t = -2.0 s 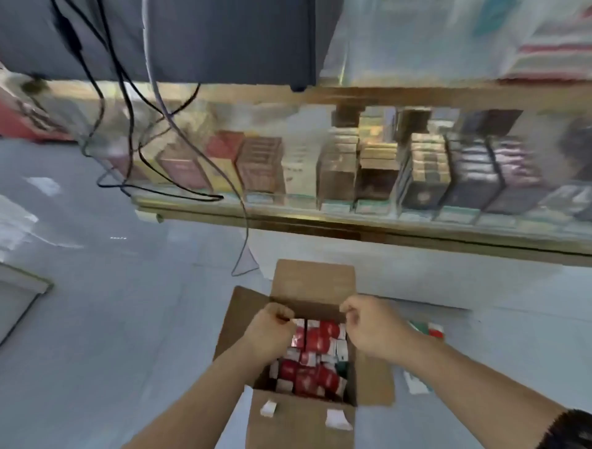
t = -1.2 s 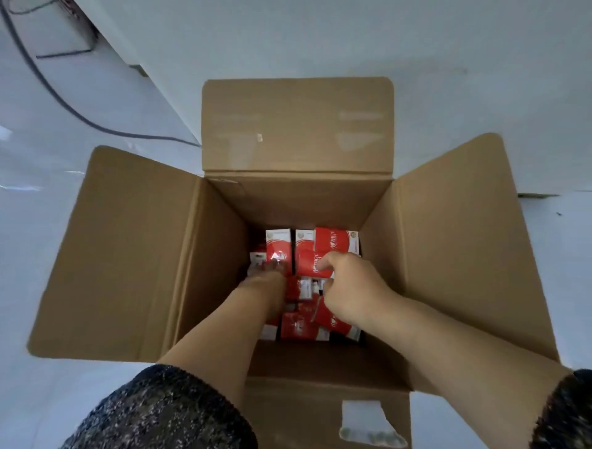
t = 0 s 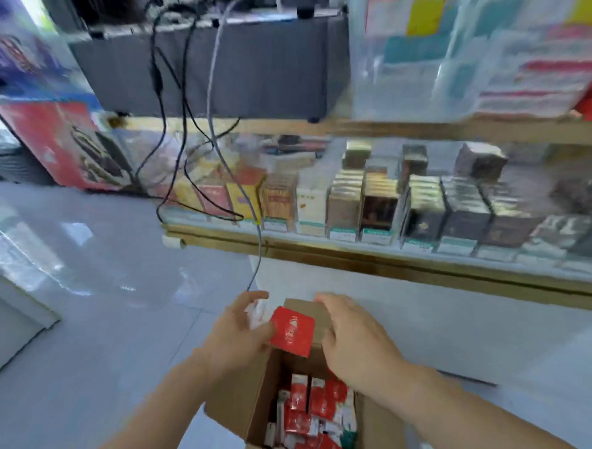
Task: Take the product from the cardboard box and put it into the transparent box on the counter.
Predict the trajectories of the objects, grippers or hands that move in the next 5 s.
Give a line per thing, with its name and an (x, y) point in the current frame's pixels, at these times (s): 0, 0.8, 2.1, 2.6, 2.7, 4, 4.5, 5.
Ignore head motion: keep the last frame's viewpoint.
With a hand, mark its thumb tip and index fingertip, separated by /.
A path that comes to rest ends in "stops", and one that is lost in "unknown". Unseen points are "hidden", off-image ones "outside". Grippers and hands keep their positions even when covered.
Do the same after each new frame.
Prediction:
red and white tissue pack: (285, 329) outside outside outside stops
red and white tissue pack: (334, 441) (334, 441) (334, 441) (334, 441) (334, 441) (334, 441) outside outside
left hand: (274, 328)/(275, 300) outside outside outside (343, 38)/(377, 11) (325, 430)/(328, 420) (330, 448)/(329, 439) outside/(335, 432)
right hand: (324, 322)/(308, 285) outside outside outside outside (341, 384)/(330, 384) (341, 385)/(338, 378) (339, 380)/(333, 376)

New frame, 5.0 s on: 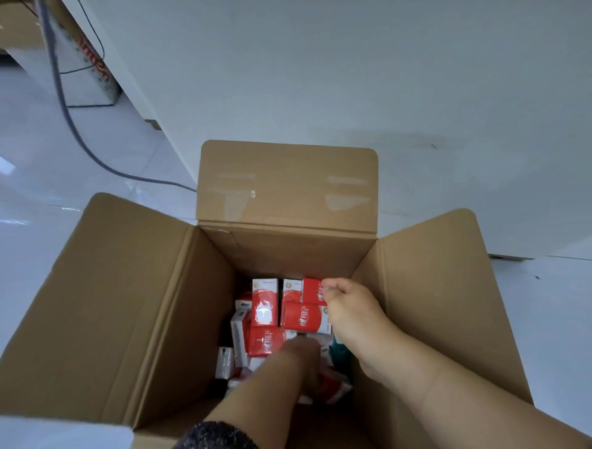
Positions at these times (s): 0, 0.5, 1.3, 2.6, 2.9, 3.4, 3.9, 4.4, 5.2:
red and white tissue pack: (328, 385) (269, 272) hidden hidden hidden hidden hidden hidden hidden
left hand: (323, 380)/(319, 352) (251, 269)/(256, 261) unknown
right hand: (326, 284)/(313, 279) (306, 257)/(300, 236) unknown

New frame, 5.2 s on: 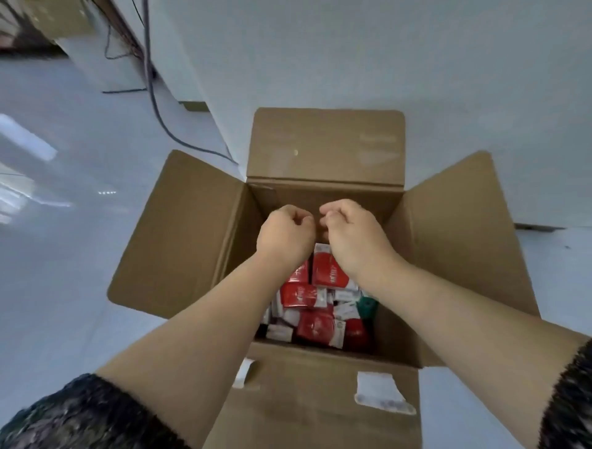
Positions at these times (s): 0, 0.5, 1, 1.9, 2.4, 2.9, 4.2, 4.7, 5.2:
red and white tissue pack: (299, 272) (299, 272) (309, 262) hidden hidden hidden hidden hidden hidden
left hand: (308, 214)/(314, 218) (313, 257)/(291, 246) (314, 256)/(302, 246) unknown
right hand: (331, 208)/(315, 205) (324, 222)/(315, 219) (332, 224)/(326, 219) unknown

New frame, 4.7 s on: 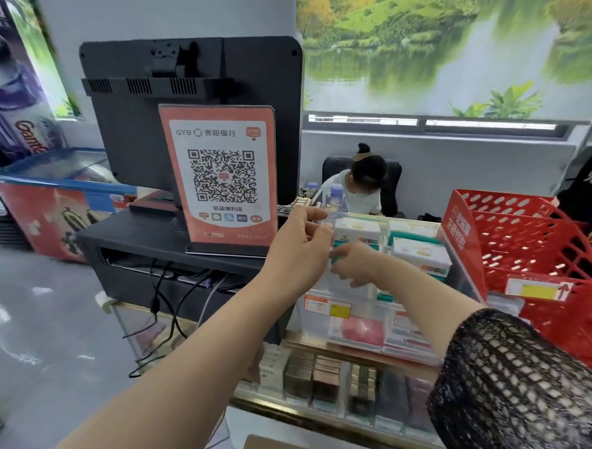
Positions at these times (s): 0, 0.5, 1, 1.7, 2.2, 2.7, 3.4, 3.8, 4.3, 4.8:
red and white tissue pack: hidden hidden hidden hidden hidden outside outside outside (286, 284) (350, 248)
left hand: (327, 220)/(328, 209) (281, 262)/(287, 251) (246, 447)/(255, 442) outside outside outside outside outside (300, 264)/(305, 264) (291, 210)/(291, 210)
right hand: (335, 267)/(326, 253) (327, 259)/(334, 235) outside/(287, 430) outside outside outside outside outside/(221, 435) (281, 301)/(293, 211) (352, 265)/(354, 230)

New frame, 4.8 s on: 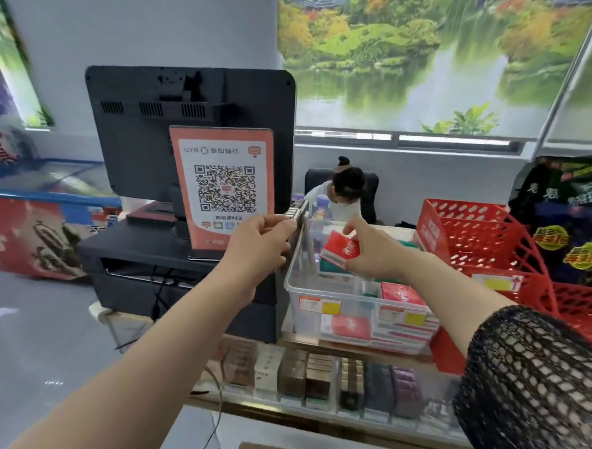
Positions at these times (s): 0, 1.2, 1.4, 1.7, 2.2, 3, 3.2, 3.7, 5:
red and white tissue pack: (340, 249) (344, 319) stops
red and white tissue pack: outside outside outside outside outside outside outside outside (241, 395)
left hand: (292, 217)/(290, 217) (281, 257)/(290, 248) (278, 273)/(285, 264) (271, 362)/(280, 358) outside outside outside outside (252, 405)/(241, 388)
right hand: (342, 265)/(342, 234) (323, 259)/(311, 255) (310, 265)/(296, 252) (287, 357)/(270, 343) outside outside outside outside (255, 403)/(276, 367)

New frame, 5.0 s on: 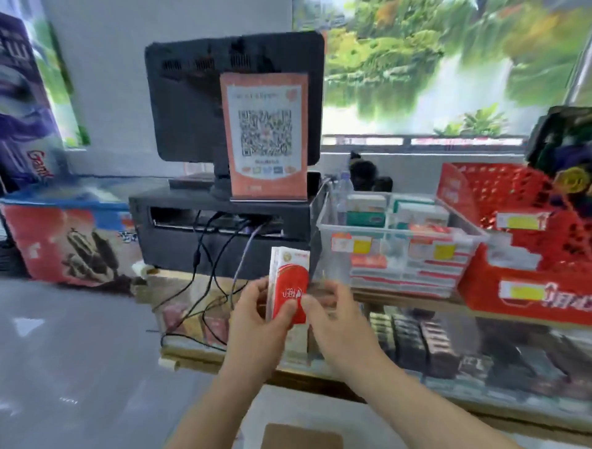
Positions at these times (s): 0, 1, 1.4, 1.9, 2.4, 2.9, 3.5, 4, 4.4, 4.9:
red and white tissue pack: (289, 284) (382, 143) (365, 213) (383, 240) (380, 245) (382, 247) (382, 247) (382, 247) hidden hidden
left hand: (298, 297)/(287, 282) (343, 154)/(336, 124) (296, 153)/(306, 139) (298, 156)/(309, 141) (295, 158)/(306, 143) (299, 166)/(309, 152) (302, 181)/(309, 168) (305, 357)/(314, 349) outside outside
right hand: (301, 293)/(317, 275) (367, 154)/(390, 137) (368, 231)/(357, 221) (367, 242)/(368, 247) (346, 238)/(358, 239) (344, 233)/(357, 234) (327, 154)/(323, 157) (330, 320)/(320, 318) outside outside

